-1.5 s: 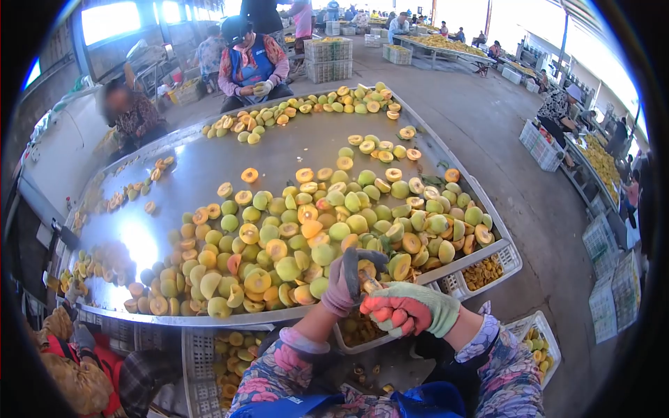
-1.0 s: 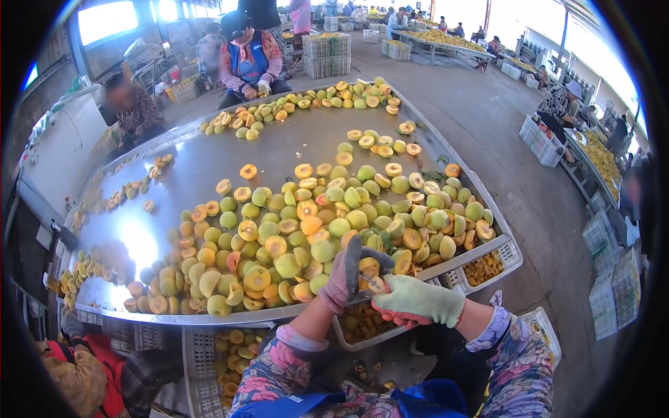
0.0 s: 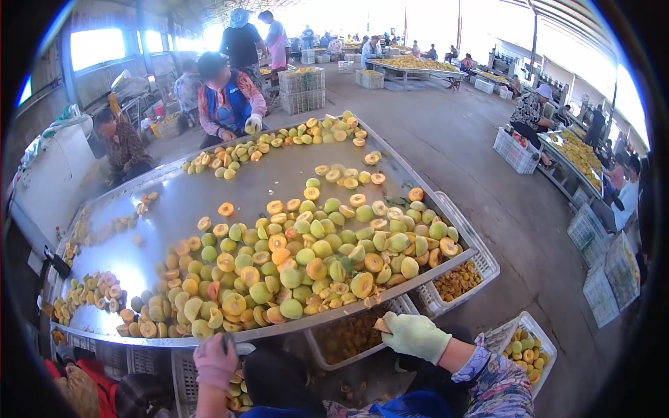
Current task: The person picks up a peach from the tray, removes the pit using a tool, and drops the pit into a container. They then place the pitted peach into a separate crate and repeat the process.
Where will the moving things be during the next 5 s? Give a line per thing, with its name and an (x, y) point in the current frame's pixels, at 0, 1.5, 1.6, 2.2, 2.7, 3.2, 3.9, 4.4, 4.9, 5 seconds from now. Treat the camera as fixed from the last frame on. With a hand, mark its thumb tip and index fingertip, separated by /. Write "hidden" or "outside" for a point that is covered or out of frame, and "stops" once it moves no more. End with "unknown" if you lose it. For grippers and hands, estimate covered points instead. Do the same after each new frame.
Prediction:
metal pitting tool: (380, 325) (346, 273) (355, 261) (335, 281) (324, 291) (325, 295) (322, 304) (329, 310) (318, 308) (321, 308)
yellow peach half: hidden (333, 288) (332, 286) (318, 281) (317, 286) (316, 288) (311, 295) stops
left hand: (233, 343)/(225, 335) (320, 267)/(343, 266) (318, 274)/(339, 267) (308, 271)/(323, 262) (328, 286)/(325, 275) (326, 288)/(321, 277) (326, 295)/(317, 264) (337, 312)/(323, 262) (328, 292)/(316, 258) (329, 295)/(315, 257)
right hand: (387, 333)/(391, 325) (339, 283)/(335, 282) (341, 281)/(339, 274) (339, 291)/(343, 275) (332, 301)/(336, 289) (326, 305)/(331, 289) (328, 313)/(330, 302) (330, 322)/(336, 314) (313, 319)/(316, 323) (317, 323)/(322, 324)

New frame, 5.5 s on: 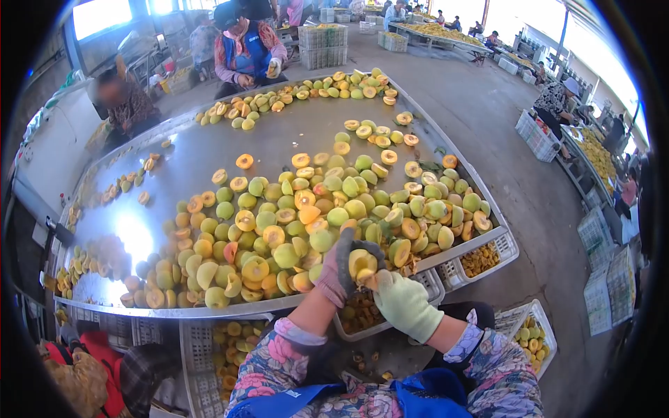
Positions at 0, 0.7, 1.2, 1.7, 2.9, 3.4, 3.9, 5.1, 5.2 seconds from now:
metal pitting tool: (370, 281) (405, 304) (437, 281) (384, 156) (402, 260) (378, 255) (370, 261) (360, 269) (357, 269)
yellow peach half: (379, 169) (379, 169) (379, 169) (379, 169) (370, 244) (368, 248) (364, 250) (358, 259) (357, 258)
left hand: (359, 240)/(368, 232) (396, 302)/(391, 289) (297, 318)/(283, 304) (378, 260)/(373, 240) (344, 223)/(375, 225) (375, 255)/(374, 235) (372, 250)/(366, 238) (362, 249)/(360, 237) (366, 253)/(361, 237)
right hand: (377, 291)/(384, 282) (416, 311)/(418, 304) (439, 290)/(447, 285) (383, 165)/(390, 163) (400, 273)/(406, 260) (382, 270)/(388, 255) (370, 277)/(374, 263) (357, 287)/(364, 291) (353, 287)/(361, 291)

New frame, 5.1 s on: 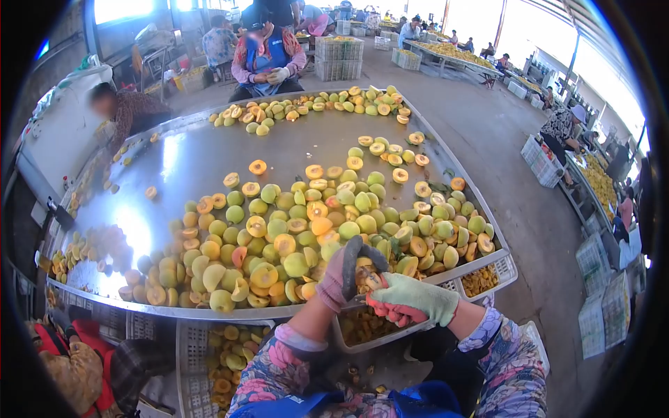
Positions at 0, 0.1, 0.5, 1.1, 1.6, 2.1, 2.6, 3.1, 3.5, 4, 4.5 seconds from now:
metal pitting tool: (373, 282) (370, 282) (367, 288) (364, 290) (380, 298) (390, 316) (402, 312) (437, 286) (399, 175) hidden hidden
yellow peach half: (365, 273) (364, 271) (360, 272) (360, 267) (373, 272) (357, 260) hidden hidden hidden hidden hidden
left hand: (376, 263)/(374, 252) (379, 267)/(376, 251) (375, 272)/(372, 246) (360, 250)/(372, 252) (375, 259)/(389, 262) (355, 240)/(371, 250) (385, 318)/(378, 304) (251, 350)/(234, 334) (401, 293)/(399, 270) (397, 290)/(396, 267) (396, 286)/(397, 261)
right hand: (369, 299)/(375, 304) (365, 299)/(372, 303) (358, 303)/(363, 307) (360, 303)/(360, 306) (375, 314)/(376, 313) (390, 328)/(397, 321) (410, 325)/(415, 314) (439, 289)/(450, 283) (397, 188)/(402, 185) (366, 178)/(378, 176) (387, 175)/(392, 175)

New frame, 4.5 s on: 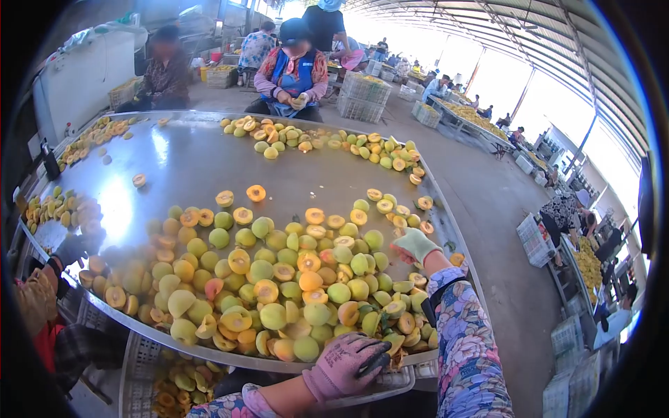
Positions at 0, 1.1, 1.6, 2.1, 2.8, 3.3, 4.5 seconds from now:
metal pitting tool: hidden (414, 340) (417, 352) (388, 355) (365, 370) (360, 365) (350, 367)
yellow peach half: hidden (392, 328) (389, 340) (379, 351) (364, 360) (364, 358) (356, 359)
left hand: (381, 367)/(389, 343) (383, 349)/(377, 310) (380, 347)/(394, 326) (383, 347)/(392, 333) (378, 366)/(379, 347) (376, 348)/(373, 343) (372, 353)/(366, 345)
right hand: (391, 240)/(396, 241) (418, 315)/(393, 331) (402, 357)/(400, 352) (384, 368)/(393, 356) (362, 382)/(369, 369) (354, 376)/(356, 369) (346, 376)/(354, 366)

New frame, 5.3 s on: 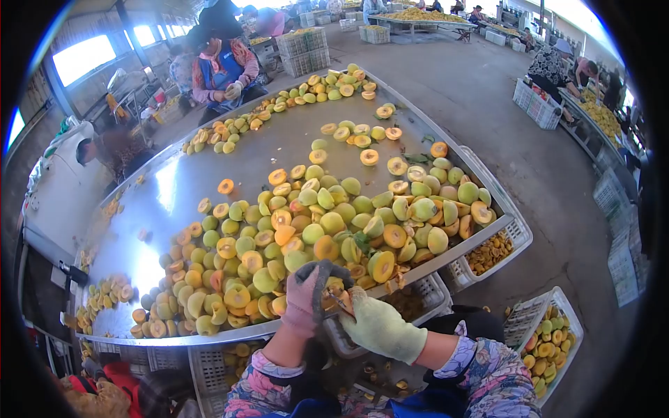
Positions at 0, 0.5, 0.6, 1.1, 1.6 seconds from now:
metal pitting tool: (343, 302) (352, 290) (345, 290) (356, 259) (347, 280)
yellow peach half: (333, 292) (312, 272) (318, 273) (328, 269) (329, 274)
left hand: (332, 267)/(339, 273) (293, 252)/(314, 246) (301, 258)/(323, 245) (338, 291)/(333, 251) (346, 289)/(329, 253)
right hand: (343, 317)/(354, 299) (344, 306)/(348, 303) (338, 303)/(341, 304) (351, 275)/(355, 268) (353, 291)/(358, 278)

